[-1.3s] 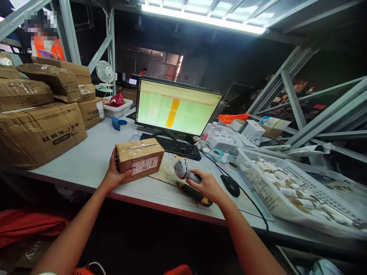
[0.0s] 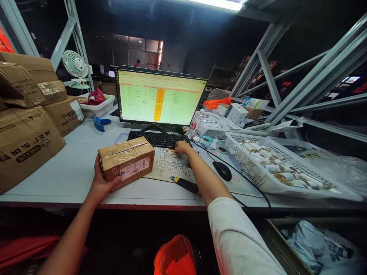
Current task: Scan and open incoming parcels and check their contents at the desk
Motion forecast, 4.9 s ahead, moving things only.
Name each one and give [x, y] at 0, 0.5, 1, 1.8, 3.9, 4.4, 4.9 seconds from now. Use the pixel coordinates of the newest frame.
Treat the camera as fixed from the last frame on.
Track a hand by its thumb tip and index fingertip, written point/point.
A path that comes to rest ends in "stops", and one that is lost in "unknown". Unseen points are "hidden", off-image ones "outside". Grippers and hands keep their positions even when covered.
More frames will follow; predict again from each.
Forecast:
small taped cardboard parcel with label: [127, 162] [128, 163] [137, 175] [133, 174] hidden hidden [123, 159]
black and yellow utility knife: [185, 184] [185, 184] [188, 181] [179, 172] hidden hidden [175, 178]
left hand: [122, 176]/[97, 154] [121, 175]/[96, 155] [119, 186]/[120, 163] [119, 186]/[120, 171] unknown
right hand: [176, 149]/[176, 148] [172, 161]/[173, 158] [176, 166]/[174, 171] [163, 156]/[168, 165] unknown

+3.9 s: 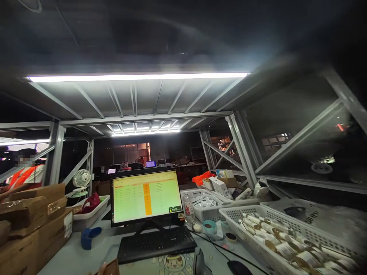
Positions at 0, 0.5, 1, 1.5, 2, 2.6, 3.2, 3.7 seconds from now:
black and yellow utility knife: hidden hidden outside outside outside outside outside [146, 267]

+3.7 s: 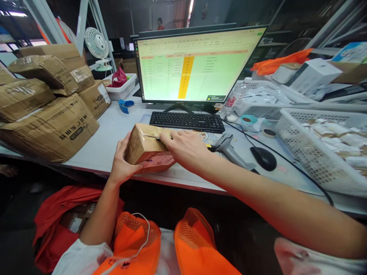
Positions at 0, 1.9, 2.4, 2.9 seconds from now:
small taped cardboard parcel with label: [150, 148] [147, 147] [145, 146] [139, 138]
black and yellow utility knife: [186, 142] hidden [185, 155] hidden
left hand: [148, 163]/[129, 132] [148, 150]/[143, 144] unknown
right hand: [168, 142]/[163, 138] [145, 130]/[152, 134] [155, 110]/[156, 111] [166, 121]/[163, 119]

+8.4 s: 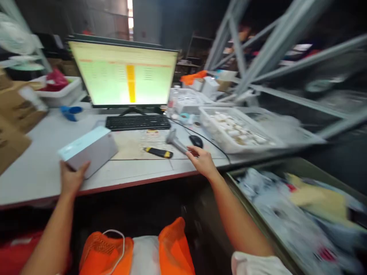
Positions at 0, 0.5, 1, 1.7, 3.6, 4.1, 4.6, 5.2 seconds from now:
grey barcode scanner: [177, 142] [171, 139] [143, 158] [170, 143] stops
white product box: [89, 152] [95, 156] [102, 155] [101, 157] hidden hidden [97, 159] [99, 158]
black computer mouse: [196, 141] [196, 141] [196, 141] [191, 135] [190, 139] stops
left hand: [87, 161]/[74, 158] [84, 163]/[77, 159] [92, 165]/[82, 155] [92, 165]/[84, 160] unknown
right hand: [186, 152]/[185, 147] [169, 142]/[174, 139] [149, 164]/[146, 157] [181, 135]/[183, 129] [187, 139]/[187, 134] stops

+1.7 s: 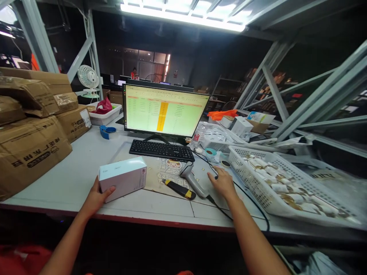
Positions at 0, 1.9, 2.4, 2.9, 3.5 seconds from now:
right hand: [207, 175]/[210, 168] [214, 181]/[214, 175] stops

